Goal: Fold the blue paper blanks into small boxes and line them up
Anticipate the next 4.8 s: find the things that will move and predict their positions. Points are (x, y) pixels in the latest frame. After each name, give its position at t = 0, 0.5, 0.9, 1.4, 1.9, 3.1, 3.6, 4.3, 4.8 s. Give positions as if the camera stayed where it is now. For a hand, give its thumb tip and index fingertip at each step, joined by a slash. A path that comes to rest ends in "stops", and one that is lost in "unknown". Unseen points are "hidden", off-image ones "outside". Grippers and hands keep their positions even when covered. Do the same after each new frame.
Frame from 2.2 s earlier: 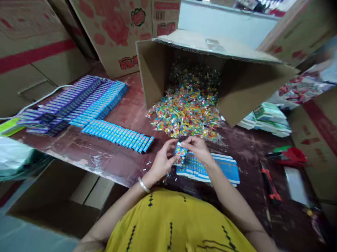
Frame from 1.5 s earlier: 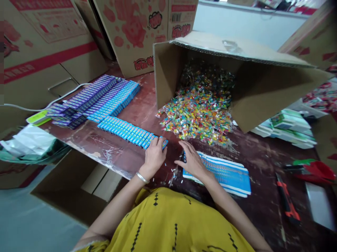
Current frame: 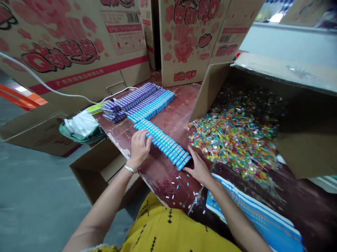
row of blue boxes: (162, 142) (162, 141) (162, 142) (162, 142) (162, 142) (172, 136) (168, 113) (166, 109) (167, 110)
small blue paper box: (184, 162) (182, 163) (183, 163) (184, 163) (184, 163) (168, 159) (156, 127) hidden hidden
left hand: (151, 138)/(150, 132) (141, 125)/(137, 124) (142, 125)/(142, 124) (127, 123)/(125, 122) (129, 123)/(128, 121) (176, 113)/(175, 110) (182, 98)/(180, 98) (181, 94)/(180, 95) (186, 97)/(185, 95)
right hand: (185, 167)/(189, 146) (187, 164)/(180, 150) (186, 164)/(180, 150) (187, 164)/(182, 148) (188, 164)/(182, 148) (169, 162)/(171, 145) (154, 128)/(158, 117) (150, 121)/(155, 111) (150, 121)/(155, 112)

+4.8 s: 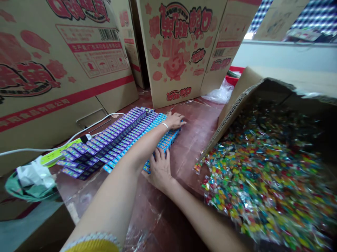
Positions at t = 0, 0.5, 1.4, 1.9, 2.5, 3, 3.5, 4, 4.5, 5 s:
left hand: (187, 123)/(185, 119) (132, 180)/(139, 183) (147, 186)/(148, 179) (146, 186)/(148, 181) (145, 185)/(147, 180) (144, 185)/(146, 182) (143, 185)/(145, 183) (143, 186)/(145, 184) (183, 243)/(177, 235) outside
right hand: (142, 170)/(148, 153) (143, 173)/(150, 151) (183, 121)/(177, 115) (182, 124)/(177, 116) (178, 137)/(182, 132) (169, 143)/(176, 137) (165, 151)/(173, 145) (161, 158)/(169, 147) outside outside

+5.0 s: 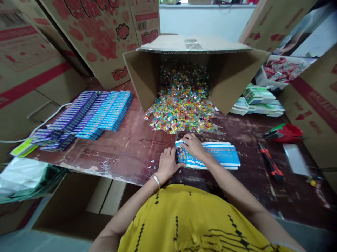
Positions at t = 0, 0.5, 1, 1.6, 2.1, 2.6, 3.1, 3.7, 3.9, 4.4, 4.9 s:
small blue paper box: (181, 152) (183, 142) (180, 151) (179, 144) (181, 146) (180, 148) (179, 149) (171, 139) (176, 137) stops
small wrapped candy: hidden hidden hidden hidden hidden hidden hidden (202, 127) (199, 125) (184, 129) hidden
left hand: (184, 165)/(177, 149) (187, 152)/(179, 138) (182, 157)/(186, 157) (180, 142)/(174, 134) (181, 145)/(179, 139) (180, 146)/(176, 139) (178, 146)/(178, 141) (170, 145)/(168, 139) (174, 145)/(173, 142) (177, 146)/(177, 141) (178, 143)/(175, 135)
right hand: (181, 143)/(179, 140) (186, 135)/(185, 139) (185, 159)/(185, 159) (184, 139)/(184, 133) (185, 138)/(185, 139) (181, 139)/(183, 140) (182, 142)/(180, 143) (201, 129)/(204, 129) (202, 125)/(200, 125) (186, 131)/(185, 127) (186, 131)/(185, 129)

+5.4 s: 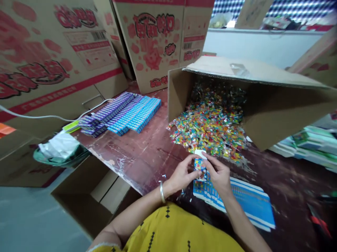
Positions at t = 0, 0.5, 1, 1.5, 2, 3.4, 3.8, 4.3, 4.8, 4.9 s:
small blue paper box: (200, 167) (197, 170) (199, 170) (195, 164) (179, 156) (129, 133) (132, 131) stops
small blue paper box: (200, 182) (200, 182) (200, 182) (200, 182) (200, 182) (200, 182) (200, 178) (203, 165) (199, 175) (198, 170)
left hand: (202, 173)/(202, 158) (200, 170)/(193, 156) (200, 174)/(199, 157) (194, 168)/(194, 155) (186, 167)/(173, 149) (138, 138)/(126, 132) (200, 191)/(195, 167) (205, 180)/(199, 160) (203, 184)/(205, 177) (201, 172)/(202, 170)
right hand: (204, 162)/(203, 155) (201, 161)/(200, 159) (201, 161)/(203, 164) (198, 167)/(197, 162) (186, 165)/(187, 163) (214, 171)/(212, 167) (204, 164)/(201, 164) (207, 161)/(207, 164) (203, 176)/(204, 175) (205, 169)/(204, 160)

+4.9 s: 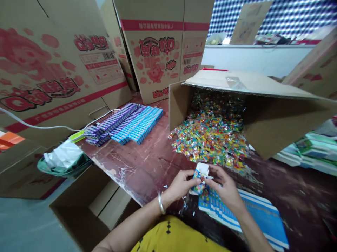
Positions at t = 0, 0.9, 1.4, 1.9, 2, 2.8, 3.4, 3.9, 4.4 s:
small blue paper box: (200, 179) (201, 187) (200, 184) (199, 186) (200, 187) (188, 167) (194, 167) (197, 167) (197, 175)
left hand: (203, 182)/(205, 180) (203, 184)/(202, 174) (202, 181)/(198, 169) (200, 180)/(200, 172) (199, 179)/(198, 173) (185, 175)/(186, 166) (191, 176)/(191, 169) (198, 176)/(192, 158) (198, 183)/(193, 169)
right hand: (207, 178)/(206, 170) (206, 174)/(204, 176) (202, 172)/(204, 173) (202, 177)/(202, 176) (204, 176)/(202, 174) (208, 159)/(207, 160) (202, 162)/(202, 165) (201, 171)/(201, 161) (200, 172)/(197, 167)

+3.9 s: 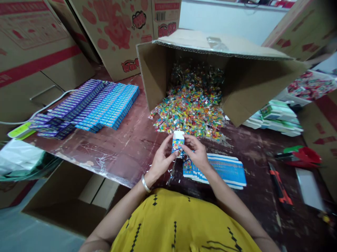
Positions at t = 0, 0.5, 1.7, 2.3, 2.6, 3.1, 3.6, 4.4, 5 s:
small blue paper box: (178, 144) (180, 151) (193, 179) (167, 193) (156, 213) (120, 146) (100, 131) (98, 129) (107, 128)
left hand: (180, 152)/(174, 136) (180, 158)/(175, 146) (187, 171)/(183, 153) (173, 177)/(165, 159) (169, 203)/(157, 160) (123, 149)/(126, 142) (111, 137)/(97, 130) (114, 131)/(100, 130) (189, 174)/(183, 159)
right hand: (183, 146)/(183, 137) (182, 148)/(179, 144) (184, 153)/(187, 157) (170, 186)/(171, 159) (164, 195)/(170, 160) (158, 160)/(162, 139) (171, 155)/(176, 139) (196, 152)/(199, 141) (189, 150)/(188, 149)

